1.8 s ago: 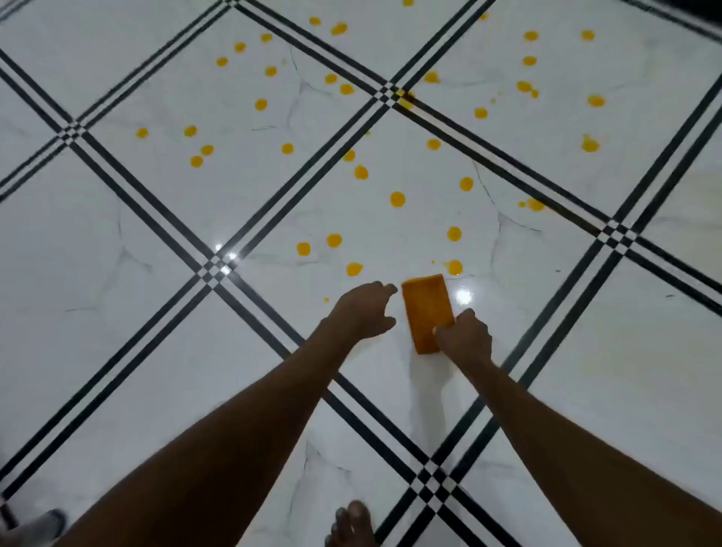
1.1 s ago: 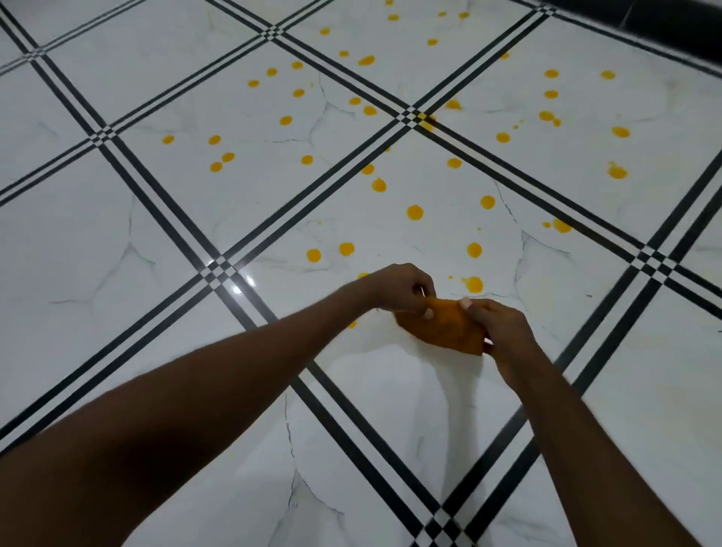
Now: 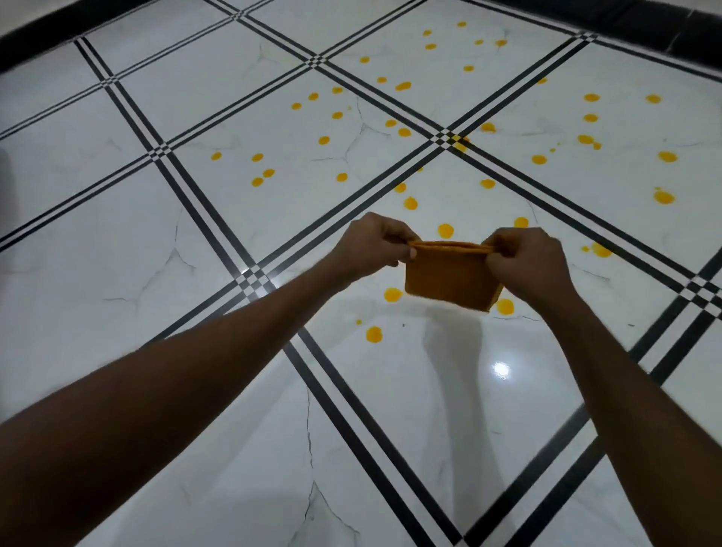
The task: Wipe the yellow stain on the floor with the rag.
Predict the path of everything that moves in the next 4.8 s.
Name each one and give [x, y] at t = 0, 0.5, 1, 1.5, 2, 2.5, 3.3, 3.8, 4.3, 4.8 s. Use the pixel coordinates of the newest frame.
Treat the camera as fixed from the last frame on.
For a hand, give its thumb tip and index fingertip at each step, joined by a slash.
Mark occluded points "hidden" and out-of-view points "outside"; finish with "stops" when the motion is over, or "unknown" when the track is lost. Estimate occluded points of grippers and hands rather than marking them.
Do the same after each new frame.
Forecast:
orange rag: [451, 274] [445, 327] [409, 298] [422, 284] [365, 254] [367, 254] [409, 214] [430, 199] [447, 218] [445, 218]
left hand: [409, 253]/[415, 248] [359, 301]/[364, 293] [315, 318]/[297, 274] [308, 322]/[287, 268] [310, 322]/[284, 262] [308, 321]/[284, 260] [348, 269]/[317, 221] [350, 269]/[316, 219] [381, 249]/[343, 201] [388, 250]/[350, 204]
right hand: [493, 260]/[478, 257] [422, 331]/[429, 308] [378, 305]/[392, 268] [388, 278]/[415, 250] [333, 264]/[345, 227] [328, 276]/[333, 242] [381, 219]/[392, 189] [400, 200]/[411, 174] [416, 213]/[435, 188] [413, 218]/[426, 190]

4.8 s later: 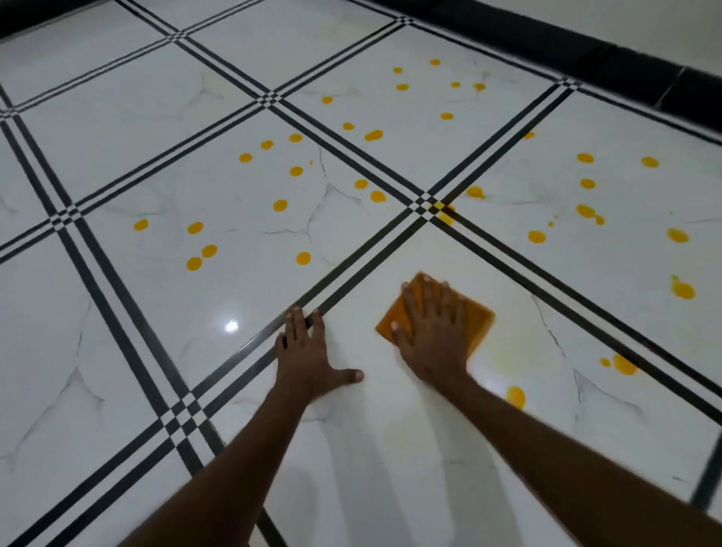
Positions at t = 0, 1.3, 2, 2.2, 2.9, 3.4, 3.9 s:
orange rag: [435, 323] [468, 394] [567, 352] [641, 425] [585, 338] [589, 334] [588, 316]
left hand: [366, 372]/[314, 304] [368, 353]/[346, 315] [453, 417]/[449, 330] [453, 420]/[449, 329] [452, 415]/[450, 328] [430, 377]/[428, 287] [451, 348]/[448, 259]
right hand: [395, 323]/[409, 283] [426, 412]/[431, 356] [526, 356]/[538, 317] [590, 392]/[633, 367] [547, 328]/[570, 301] [545, 321]/[571, 295] [545, 311]/[574, 280]

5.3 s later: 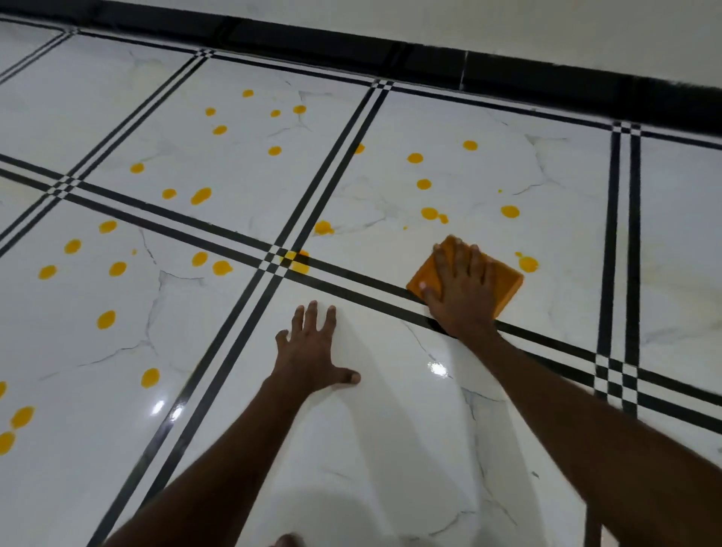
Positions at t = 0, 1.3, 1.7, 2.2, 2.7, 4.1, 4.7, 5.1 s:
orange rag: [465, 283] [491, 320] [537, 260] [462, 307] [423, 285] [375, 205] [390, 214] [381, 205]
left hand: [359, 373]/[329, 301] [395, 344]/[356, 278] [407, 326]/[383, 274] [384, 352]/[368, 285] [368, 348]/[325, 279] [327, 318]/[285, 252] [330, 314]/[296, 244] [355, 257]/[332, 190]
right hand: [427, 284]/[444, 252] [511, 291]/[516, 289] [522, 244]/[525, 247] [430, 315]/[438, 280] [395, 294]/[402, 261] [346, 209]/[362, 190] [377, 225]/[368, 195] [361, 213]/[361, 186]

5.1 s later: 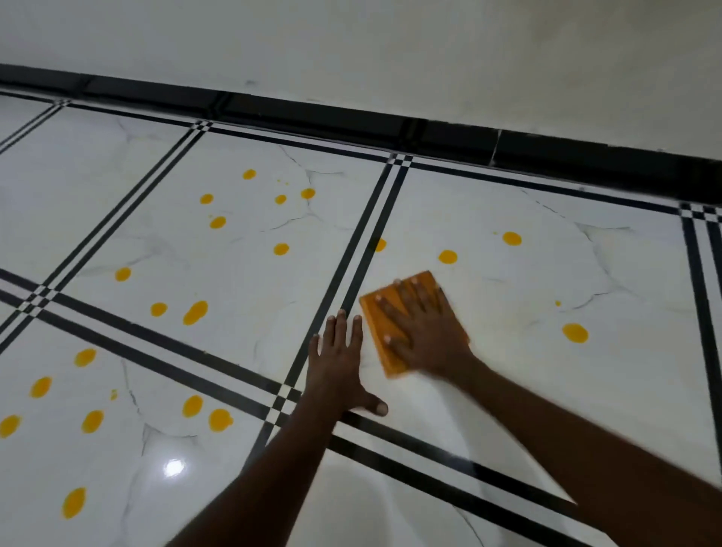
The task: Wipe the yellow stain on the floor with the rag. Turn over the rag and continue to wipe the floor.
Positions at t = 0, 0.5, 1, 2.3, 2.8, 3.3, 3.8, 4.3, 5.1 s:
orange rag: [413, 323] [380, 271] [438, 247] [502, 289] [536, 300] [476, 278] [454, 281] [452, 273] [349, 299]
left hand: [387, 403]/[353, 311] [384, 403]/[349, 311] [385, 404]/[346, 311] [407, 367]/[382, 286] [400, 378]/[377, 303] [351, 387]/[311, 323] [341, 392]/[295, 325] [339, 390]/[293, 322] [197, 377]/[189, 352]
right hand: [389, 335]/[386, 297] [359, 283]/[358, 254] [416, 248]/[427, 222] [482, 290]/[501, 265] [510, 300]/[536, 281] [447, 278]/[468, 261] [423, 282]/[451, 258] [426, 284]/[440, 251] [339, 290]/[336, 294]

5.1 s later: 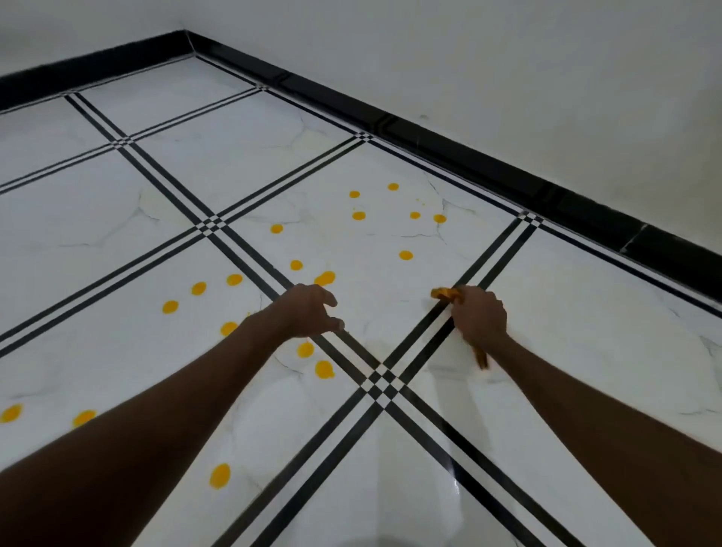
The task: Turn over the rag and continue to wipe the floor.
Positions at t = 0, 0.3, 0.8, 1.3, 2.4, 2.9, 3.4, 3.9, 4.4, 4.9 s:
orange rag: [465, 316] [399, 281] [362, 201] [324, 169] [366, 156] [340, 170] [368, 171] [310, 235] [303, 238] [277, 197]
left hand: [342, 325]/[334, 305] [369, 260]/[357, 245] [354, 136]/[350, 148] [288, 94]/[268, 85] [276, 64]/[272, 97] [164, 125]/[224, 181] [318, 193]/[372, 276] [294, 157]/[280, 173] [260, 152]/[249, 172] [192, 130]/[167, 96]
right hand: [460, 306]/[454, 308] [408, 255]/[401, 255] [388, 136]/[380, 155] [335, 121]/[342, 129] [371, 53]/[356, 117] [335, 75]/[356, 126] [358, 87]/[366, 98] [344, 209]/[347, 224] [338, 182]/[352, 189] [313, 122]/[316, 111]

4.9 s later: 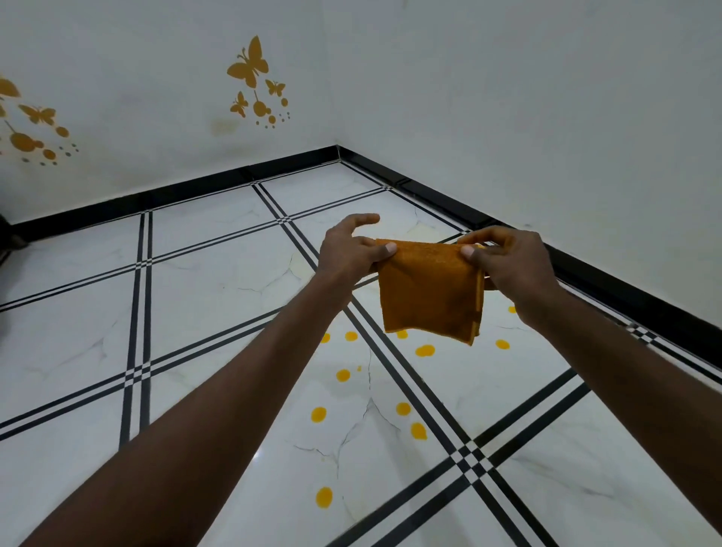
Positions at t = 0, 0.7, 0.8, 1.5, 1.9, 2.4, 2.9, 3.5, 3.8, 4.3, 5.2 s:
orange rag: [431, 289] [300, 378] [276, 404] [260, 521] [273, 526] [305, 451] [328, 446] [238, 440] [246, 441] [228, 454] [210, 427]
left hand: [392, 246]/[379, 225] [256, 363]/[254, 357] [233, 390]/[229, 384] [194, 513]/[193, 496] [200, 540]/[178, 498] [193, 539]/[177, 494] [195, 509]/[165, 445] [171, 510]/[148, 443] stops
right hand: [464, 249]/[465, 242] [330, 345]/[333, 338] [308, 365]/[310, 359] [225, 538]/[230, 490] [241, 540]/[249, 485] [280, 459]/[290, 420] [298, 437]/[323, 405] [208, 458]/[215, 423] [220, 449]/[238, 411] [201, 469]/[214, 426] [185, 457]/[173, 424]

